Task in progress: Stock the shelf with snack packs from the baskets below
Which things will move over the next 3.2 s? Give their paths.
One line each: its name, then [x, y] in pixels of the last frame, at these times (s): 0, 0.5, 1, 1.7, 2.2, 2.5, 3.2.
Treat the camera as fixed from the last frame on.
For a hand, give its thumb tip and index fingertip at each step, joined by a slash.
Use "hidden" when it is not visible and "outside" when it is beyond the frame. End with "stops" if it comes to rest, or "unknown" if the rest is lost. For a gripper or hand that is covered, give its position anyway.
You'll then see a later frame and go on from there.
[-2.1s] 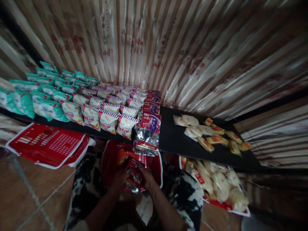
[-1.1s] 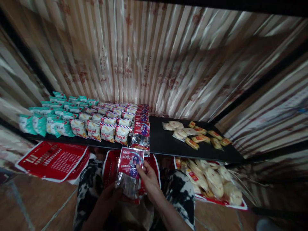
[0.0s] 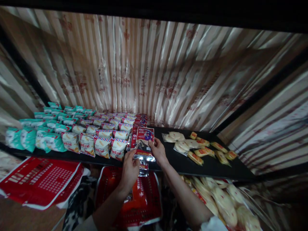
red and silver snack pack: [143, 143] [140, 137] [139, 137] [139, 134] stops
left hand: [137, 158]/[137, 150] [135, 151]/[135, 145] [134, 151]/[135, 145] [141, 148]/[142, 142] [140, 148]/[139, 141] [141, 149]/[139, 141] [140, 151]/[138, 143]
right hand: [149, 140]/[150, 138] [145, 134]/[149, 130] [145, 134]/[146, 131] [145, 134]/[146, 131] [145, 135]/[145, 131] [140, 134]/[141, 129] [134, 135]/[135, 129]

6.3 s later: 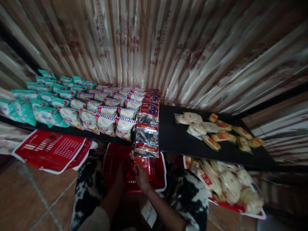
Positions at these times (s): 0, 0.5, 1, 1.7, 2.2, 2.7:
orange snack stick pack: [136, 167] [131, 177] [156, 190] [183, 160] [178, 140] [181, 132]
clear pack of white rice crackers: [189, 119] [189, 119] [189, 119] [189, 119] [191, 118] [198, 120]
right hand: [135, 169]/[133, 169] [140, 200]/[134, 198] outside/[147, 222] [200, 174]/[189, 166] [178, 125]/[176, 119] [186, 123]/[184, 120]

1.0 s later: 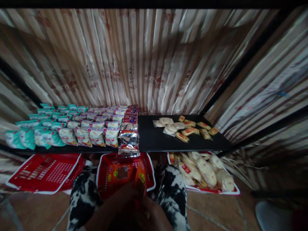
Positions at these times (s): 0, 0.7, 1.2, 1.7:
orange snack stick pack: [140, 180] [151, 147] [150, 136] [152, 131]
clear pack of white rice crackers: [164, 122] [164, 122] [165, 122] [171, 122]
left hand: [141, 196]/[143, 193] [154, 152]/[152, 146] [151, 140]/[150, 135] [153, 134]/[152, 129]
right hand: [142, 215]/[135, 206] [165, 155]/[160, 153] [154, 128]/[153, 124] [160, 126]/[160, 124]

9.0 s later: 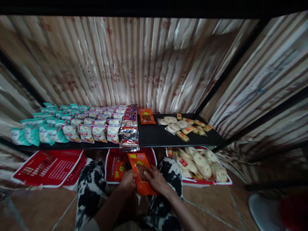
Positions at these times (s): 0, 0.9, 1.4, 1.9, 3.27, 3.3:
orange snack stick pack: [142, 173] [166, 162] [162, 145] [157, 139] [148, 120] [148, 119]
left hand: [140, 176]/[141, 170] [165, 169]/[171, 169] [161, 158]/[163, 149] [158, 151]/[158, 143] [153, 129]/[150, 124] [153, 128]/[150, 124]
right hand: [145, 172]/[143, 168] [171, 161]/[165, 159] [167, 141]/[164, 142] [163, 136]/[162, 137] [153, 118]/[154, 117] [153, 118]/[154, 117]

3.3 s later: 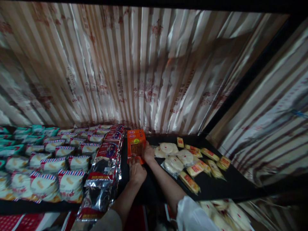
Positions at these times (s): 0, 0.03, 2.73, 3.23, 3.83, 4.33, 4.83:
orange snack stick pack: hidden hidden hidden hidden outside outside [148, 214]

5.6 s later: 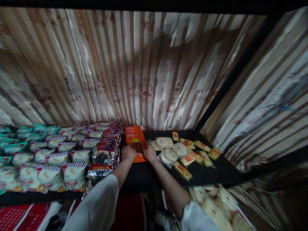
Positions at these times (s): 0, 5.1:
orange snack stick pack: [137, 148] [128, 160]
left hand: [134, 150]/[132, 146] outside
right hand: [143, 147]/[142, 141] outside

